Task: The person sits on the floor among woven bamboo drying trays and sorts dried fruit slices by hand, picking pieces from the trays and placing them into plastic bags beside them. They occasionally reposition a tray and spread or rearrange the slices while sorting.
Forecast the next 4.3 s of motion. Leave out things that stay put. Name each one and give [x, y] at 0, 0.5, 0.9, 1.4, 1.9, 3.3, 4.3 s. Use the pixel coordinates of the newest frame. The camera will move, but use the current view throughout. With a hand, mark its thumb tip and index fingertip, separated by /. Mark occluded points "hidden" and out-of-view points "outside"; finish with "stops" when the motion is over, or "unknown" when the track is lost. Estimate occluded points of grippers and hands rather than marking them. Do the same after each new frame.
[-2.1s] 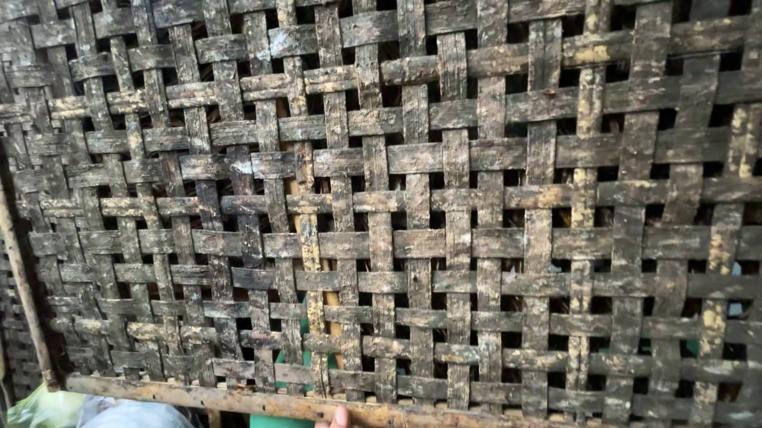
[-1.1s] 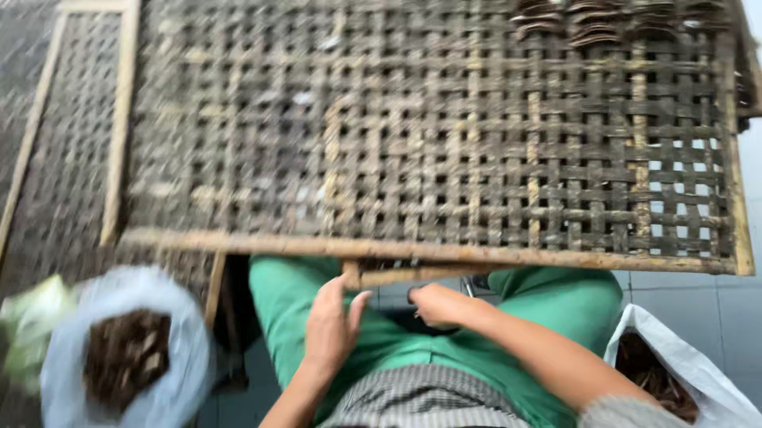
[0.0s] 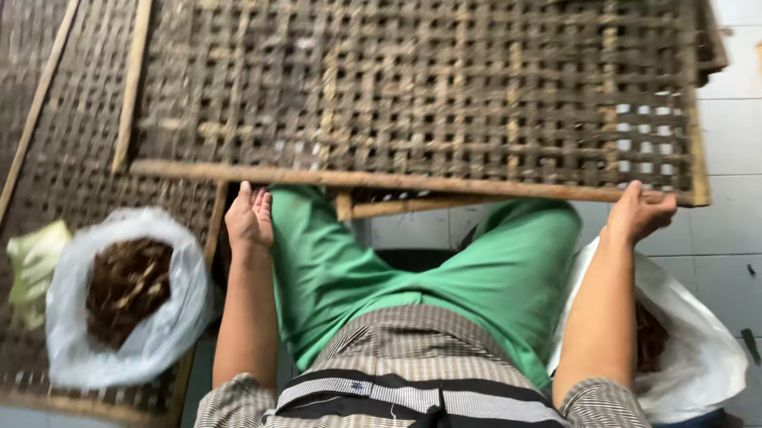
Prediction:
dark woven bamboo tray: [411, 69] [413, 73] [357, 126] [381, 127] stops
bunch of curved dried slices: outside outside outside [605, 102] [607, 98] [556, 71] [546, 99]
left hand: [239, 173]/[247, 171] [184, 126]/[193, 122] [188, 160]/[191, 161] [467, 204]/[464, 166] [464, 210]/[459, 177] [460, 201]/[456, 176] [451, 189]/[451, 187]
right hand: [644, 175]/[687, 181] [722, 216]/[699, 208] [559, 362]/[536, 362] [594, 115]/[599, 105] [600, 102]/[599, 90] [554, 84]/[559, 73] [547, 117]/[552, 100]

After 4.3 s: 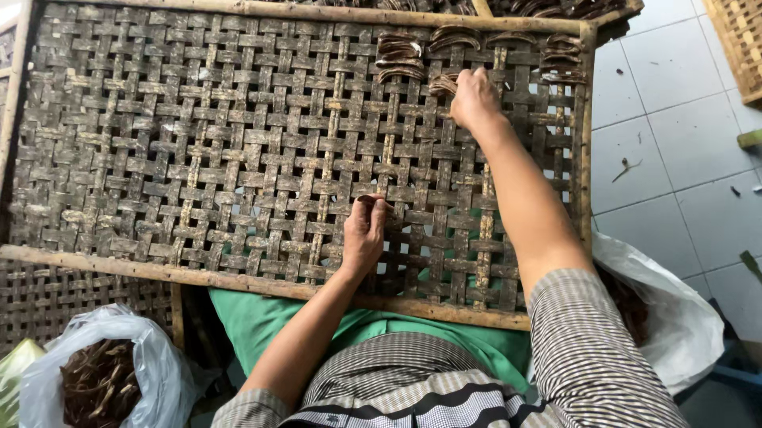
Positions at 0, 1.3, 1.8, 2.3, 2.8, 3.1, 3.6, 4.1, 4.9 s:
bunch of curved dried slices: [450, 83] [484, 79] [548, 78] [546, 68] [544, 67] [560, 55] [542, 56] [577, 31] [554, 46]
left hand: [381, 204]/[382, 201] [394, 211]/[391, 208] [394, 212]/[391, 209] [394, 211]/[391, 209] [394, 212]/[391, 209] [425, 161]/[425, 152] [458, 106]/[468, 86] [399, 29]/outside [404, 71]/[407, 48]
right hand: [465, 98]/[465, 78] [511, 86]/[499, 84] [564, 88]/[567, 63] [554, 85]/[558, 83] [564, 69]/[558, 52] [573, 61]/[576, 38] [556, 55]/[557, 35] [575, 45]/[581, 38] [559, 55]/[567, 37]

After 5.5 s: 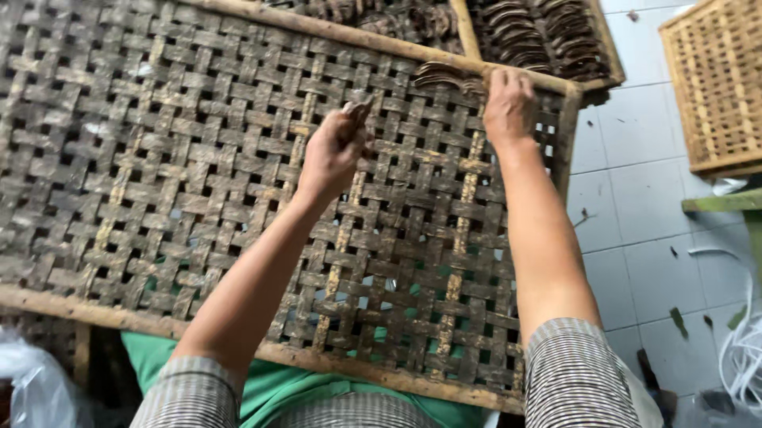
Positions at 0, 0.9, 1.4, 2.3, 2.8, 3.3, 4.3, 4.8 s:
dark woven bamboo tray: [274, 184] [274, 184] [274, 184] [274, 184] [274, 184] [274, 184] [300, 160] [289, 155]
translucent plastic bag of dried slices: [30, 386] [30, 386] [30, 386] [30, 386] outside outside outside outside
bunch of curved dried slices: [481, 86] [429, 72] [369, 121] [37, 354] hidden hidden hidden hidden
handful of brown dried slices: [355, 121] [298, 207] [270, 214] [76, 341] hidden hidden hidden hidden
left hand: [361, 132]/[358, 130] [299, 206]/[301, 198] [272, 211]/[270, 196] [40, 345]/[70, 330] outside outside outside/[21, 271] [162, 285]/[188, 257]
right hand: [495, 83]/[491, 71] [441, 81]/[440, 57] [365, 144]/[371, 125] [259, 310]/[253, 269] [409, 244]/[405, 229] [466, 265]/[477, 258] [761, 297]/[741, 283] [434, 274]/[419, 273]

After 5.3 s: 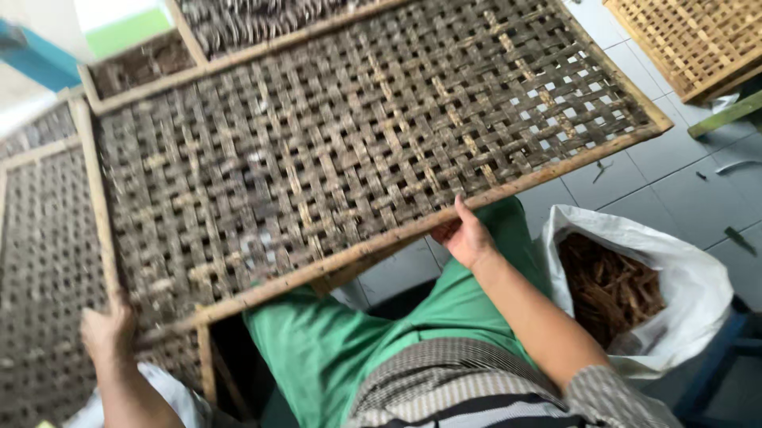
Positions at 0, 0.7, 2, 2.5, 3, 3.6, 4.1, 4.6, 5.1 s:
dark woven bamboo tray: [345, 149] [374, 112] [606, 9] outside outside outside [664, 37] stops
bamboo tray full of dried slices: [268, 21] [268, 21] [268, 21] [268, 21] [268, 21] [268, 21] [268, 21] [268, 21] [336, 77]
left hand: [134, 296]/[124, 299] [195, 252]/[196, 268] [567, 46]/[541, 55] [500, 82]/[503, 33] [395, 118]/[377, 98] outside [632, 11]/outside [496, 211]/[507, 176] [285, 219]/[267, 214]
right hand: [458, 190]/[444, 205] [610, 123]/[612, 117] [513, 119]/[509, 98] outside outside [623, 40]/[632, 5] outside [503, 161]/[469, 155] [441, 236]/[431, 249]

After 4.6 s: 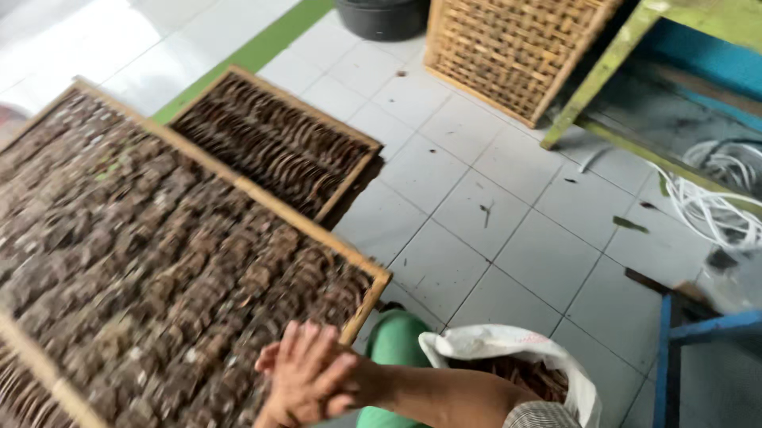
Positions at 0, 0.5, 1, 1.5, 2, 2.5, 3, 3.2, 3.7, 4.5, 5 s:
bamboo tray full of dried slices: [149, 267] [204, 259] [225, 233] [262, 233] [260, 232] [251, 240] [269, 203] [271, 198] [232, 305] [225, 369] [197, 419]
left hand: [352, 387]/[345, 347] outside outside [103, 419]/[120, 392] [112, 407]/[107, 394] [32, 359]/[65, 342] [87, 303]/[91, 298] [68, 330]/[67, 316] outside outside outside
right hand: [317, 359]/[286, 362] [338, 395]/[340, 404] [329, 346]/[307, 347] [336, 343]/[332, 316] [349, 330]/[339, 311] [354, 315]/[349, 307] [405, 245]/[421, 248] [418, 231]/[435, 231] [430, 253]/[440, 250] [431, 260]/[456, 260] [454, 228]/[482, 239]

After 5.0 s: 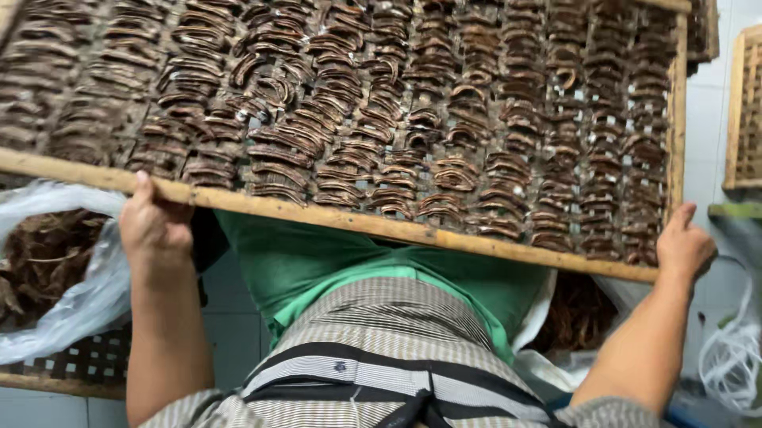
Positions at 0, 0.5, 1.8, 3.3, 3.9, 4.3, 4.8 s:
bamboo tray full of dried slices: [351, 107] [354, 124] [364, 137] stops
small stack of dried slices: hidden hidden [434, 149] [362, 134] [380, 155] [366, 159] [389, 170]
small bunch of dried slices: hidden hidden [463, 155] [447, 215] [419, 167] [417, 175] [414, 183]
left hand: [139, 176]/[157, 170] [197, 202]/[204, 222] [427, 150]/[432, 140] [361, 128]/[363, 114] [384, 160]/[388, 144] [368, 164]/[371, 144] [376, 178]/[382, 161]
right hand: [689, 197]/[675, 226] [553, 158]/[548, 152] [466, 161]/[469, 144] [459, 222]/[455, 205] [404, 179]/[415, 163] [433, 183]/[419, 165] [419, 199]/[420, 180]

